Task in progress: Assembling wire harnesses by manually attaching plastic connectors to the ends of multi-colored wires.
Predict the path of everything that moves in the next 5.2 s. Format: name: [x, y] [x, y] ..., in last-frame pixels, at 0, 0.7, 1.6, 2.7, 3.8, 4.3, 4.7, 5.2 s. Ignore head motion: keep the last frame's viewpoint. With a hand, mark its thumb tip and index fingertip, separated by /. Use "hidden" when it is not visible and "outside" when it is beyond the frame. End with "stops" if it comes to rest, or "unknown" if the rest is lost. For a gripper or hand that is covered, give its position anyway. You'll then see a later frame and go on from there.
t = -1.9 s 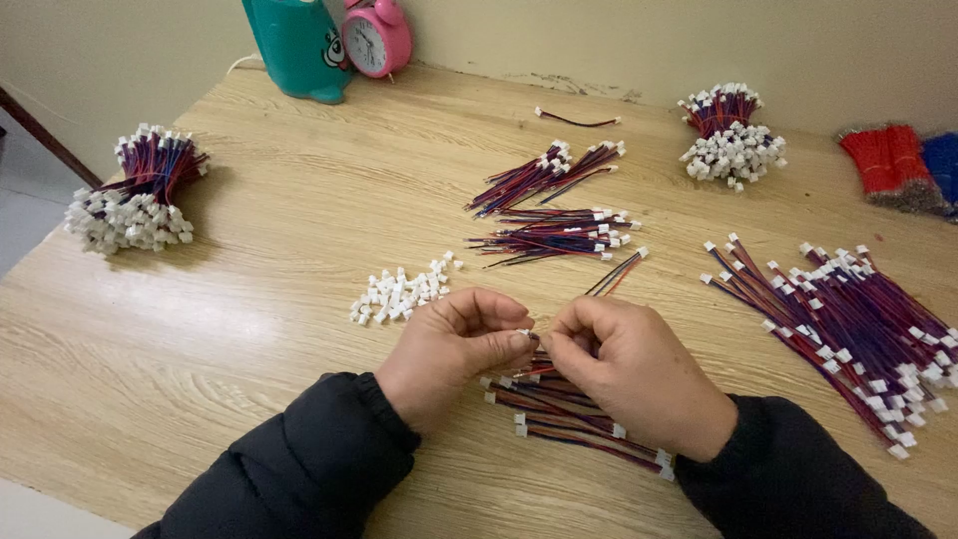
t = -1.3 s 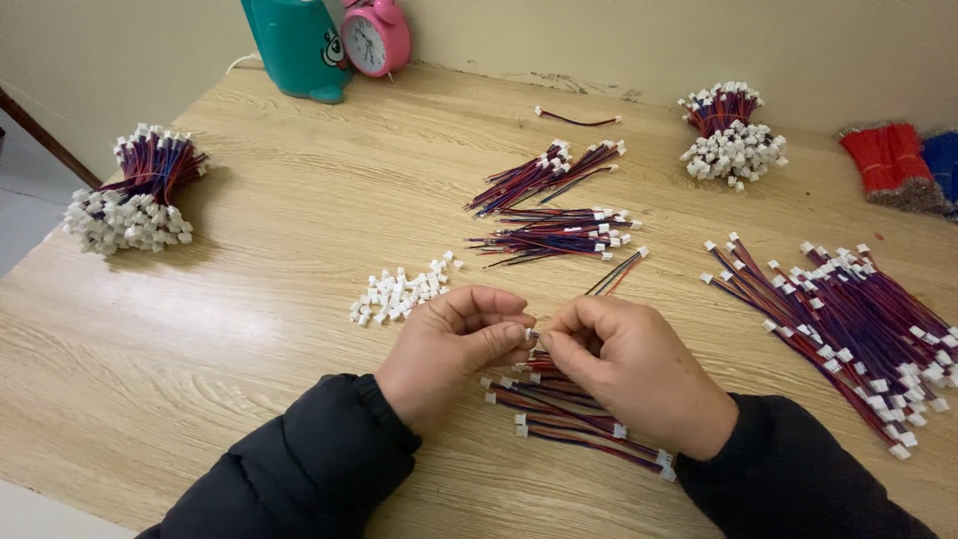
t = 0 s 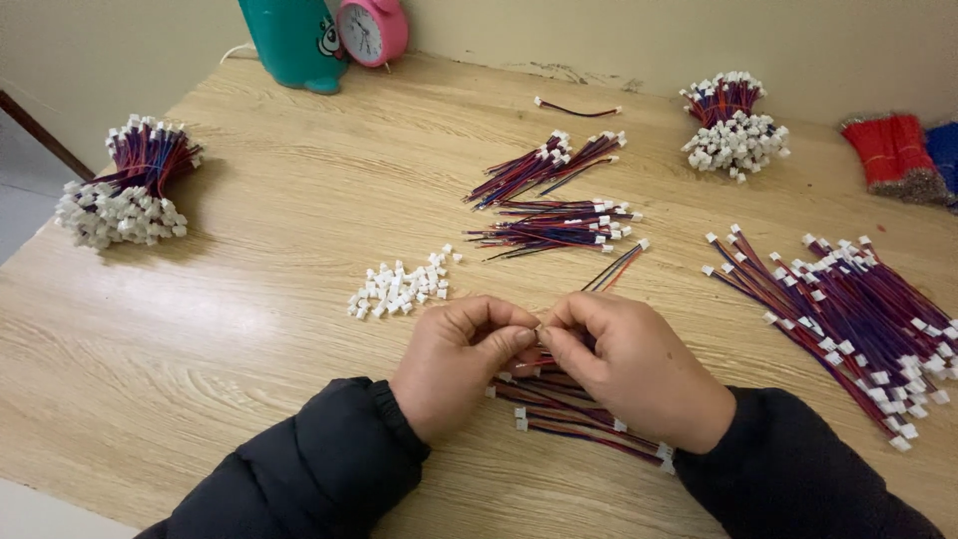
three-color wire harness: [557, 350] [579, 324] [565, 325] [574, 328] [568, 334] [565, 336] [587, 341] [587, 341]
left hand: [532, 332]/[533, 330] [517, 317]/[521, 311] [516, 314]/[519, 312] [518, 316]/[521, 315] [519, 317]/[522, 319] [520, 317]/[521, 316] [528, 332]/[532, 330] [522, 315]/[531, 296]
right hand: [548, 335]/[554, 352] [549, 324]/[541, 313] [541, 337]/[546, 333] [551, 318]/[564, 332] [540, 327]/[553, 335] [538, 330]/[552, 332] [653, 249]/[641, 227] [654, 267]/[652, 263]

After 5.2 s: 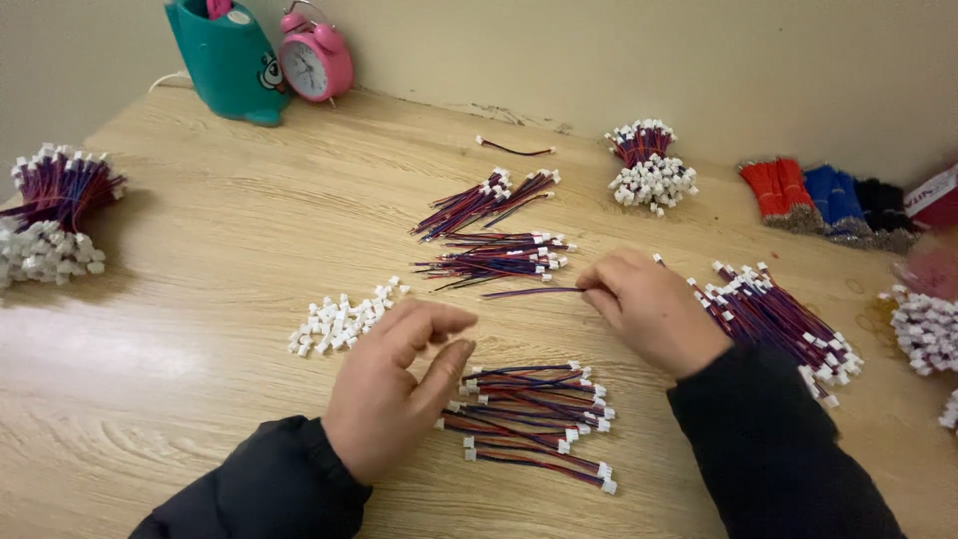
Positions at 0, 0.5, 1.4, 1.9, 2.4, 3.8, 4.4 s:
three-color wire harness: [545, 290] [476, 363] [506, 352] [514, 348] [514, 348] [519, 354] [526, 350]
left hand: [464, 345]/[473, 326] [483, 361]/[498, 370] [463, 355]/[461, 377] [469, 350]/[471, 351] [462, 349]/[462, 356] [407, 301]/[395, 301] [449, 330]/[442, 332]
right hand: [587, 294]/[585, 291] [501, 363]/[480, 344] [498, 352]/[502, 337] [502, 348]/[511, 368] [498, 344]/[494, 325] [497, 351]/[501, 367] [503, 348]/[507, 365]

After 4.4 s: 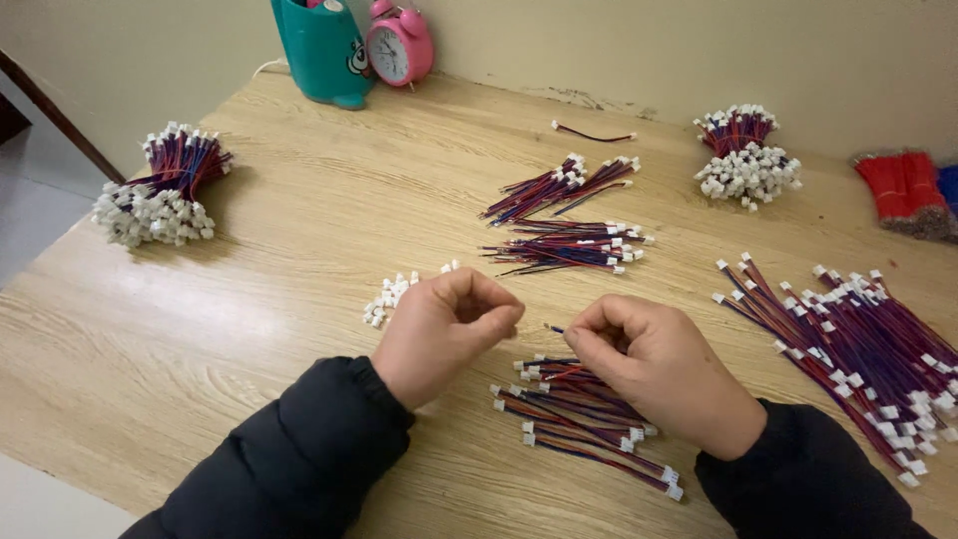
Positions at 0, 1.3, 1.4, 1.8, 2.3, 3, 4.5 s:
left hand: [518, 312]/[511, 313] [540, 342]/[547, 333] [537, 337]/[546, 334] [540, 341]/[541, 345] [540, 337]/[540, 341] [540, 333]/[541, 339] [528, 326]/[512, 315]

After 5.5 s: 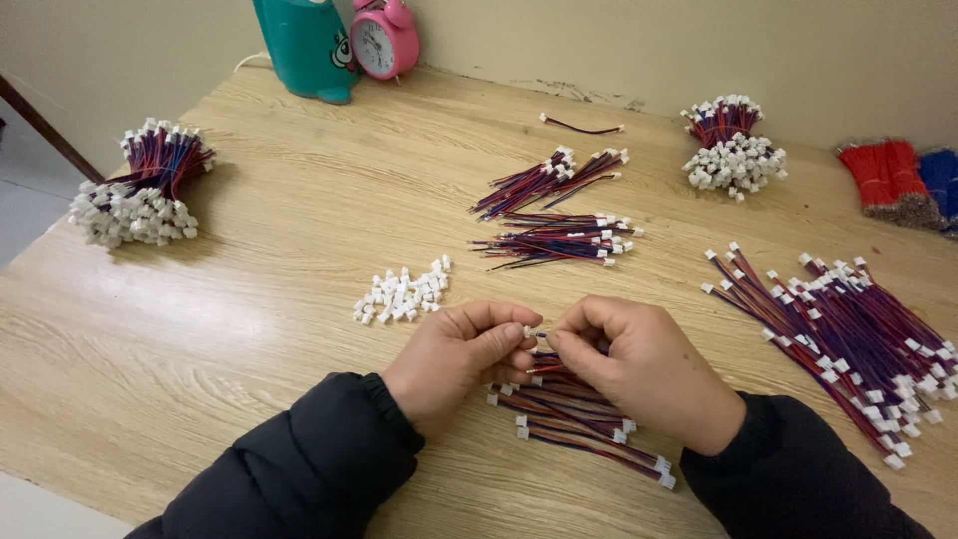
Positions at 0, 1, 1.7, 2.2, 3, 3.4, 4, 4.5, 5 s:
bunch of double-ended wire harnesses: [572, 410] [572, 410] [572, 410] [572, 410] [572, 410] [572, 410] [572, 410] [572, 410] [601, 383]
left hand: [518, 329]/[536, 322] [525, 337]/[539, 330] [527, 332]/[537, 327] [530, 338]/[530, 322] [515, 325]/[517, 314] [518, 326]/[523, 319] stops
right hand: [554, 336]/[559, 355] [557, 343]/[564, 358] [547, 339]/[544, 350] [545, 341]/[553, 358] [535, 349]/[534, 345] [545, 340]/[552, 343] [547, 336]/[558, 341] [533, 337]/[545, 348] [563, 401]/[573, 345]

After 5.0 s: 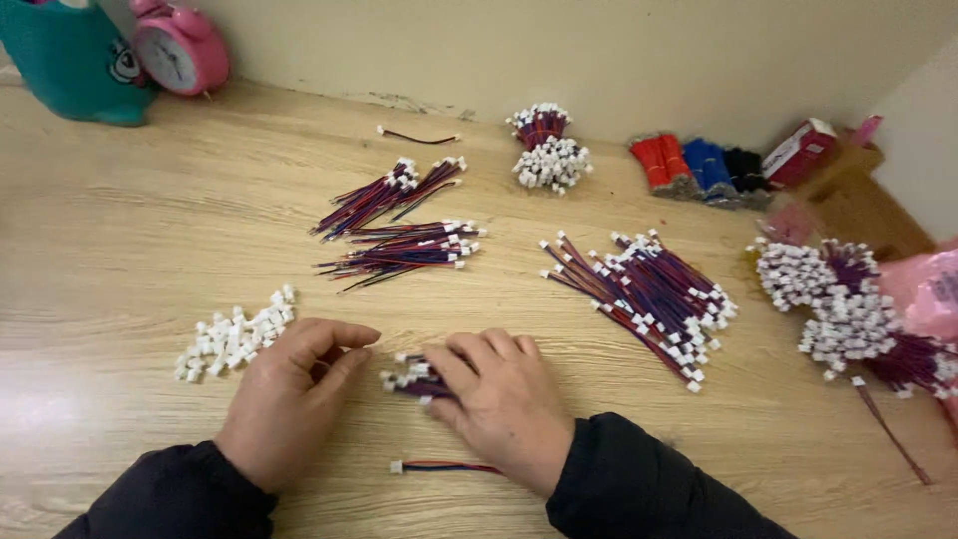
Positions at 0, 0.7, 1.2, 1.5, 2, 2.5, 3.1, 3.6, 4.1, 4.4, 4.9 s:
three-color wire harness: hidden hidden hidden hidden hidden [449, 297] [428, 377] [441, 334] [446, 362] stops
bunch of double-ended wire harnesses: [446, 383] [519, 349] hidden hidden hidden hidden hidden hidden hidden hidden hidden
bunch of single-connector wires: [404, 252] [404, 252] [404, 252] [397, 250] [441, 268] stops
left hand: [358, 353]/[371, 339] [367, 358]/[375, 340] [366, 355]/[378, 338] [370, 358]/[383, 345] [368, 357]/[378, 344] [371, 362]/[382, 349] [425, 389]/[431, 378] [381, 358]/[387, 374] [408, 374]/[412, 354] [403, 368]/[402, 373] [394, 378]/[396, 382]
right hand: [425, 408]/[426, 351] [483, 362]/[476, 326] [504, 254]/[506, 219] [395, 268]/[403, 220] [506, 307]/[510, 290] [480, 307]/[492, 308] [438, 382]/[431, 379] [492, 310]/[483, 313] [422, 368]/[424, 380] [428, 365]/[436, 381] [425, 371]/[419, 376]

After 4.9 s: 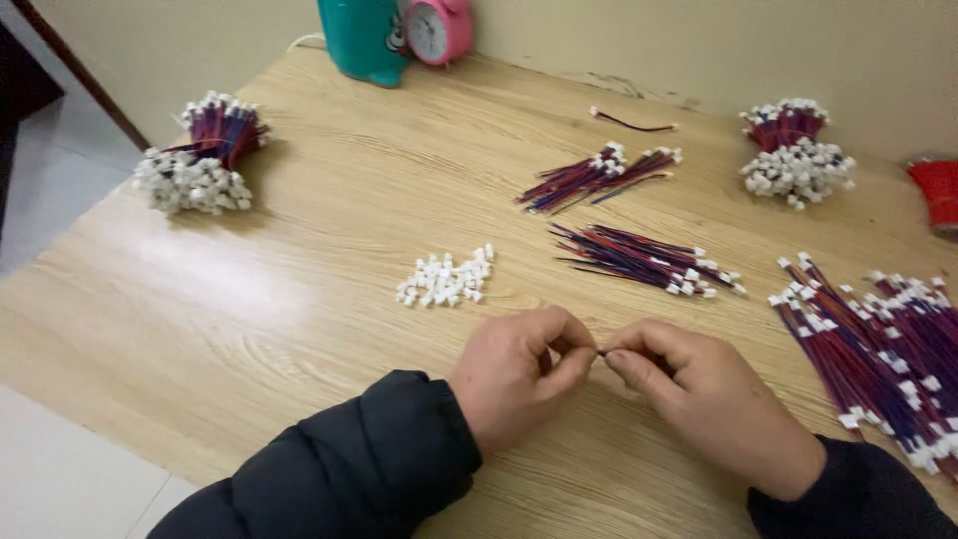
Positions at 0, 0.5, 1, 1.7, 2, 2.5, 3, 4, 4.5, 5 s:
three-color wire harness: [638, 358] [642, 354] [645, 355] [658, 349] [657, 351] [655, 359] [655, 358] [651, 363] stops
small white plastic connector: hidden hidden [580, 292] [586, 311] [588, 320] [588, 344] stops
left hand: [583, 357]/[585, 362] [506, 266]/[485, 228] [530, 301]/[532, 288] [579, 289]/[564, 296] [587, 305]/[586, 317] [583, 334]/[592, 335] stops
right hand: [609, 360]/[598, 363] [615, 345]/[617, 360] [618, 345]/[618, 360] [629, 339]/[631, 356] [627, 341]/[626, 357] [626, 353]/[628, 370] [627, 356]/[628, 371] [626, 358]/[627, 372] [626, 356]/[633, 374] [629, 362]/[635, 377]

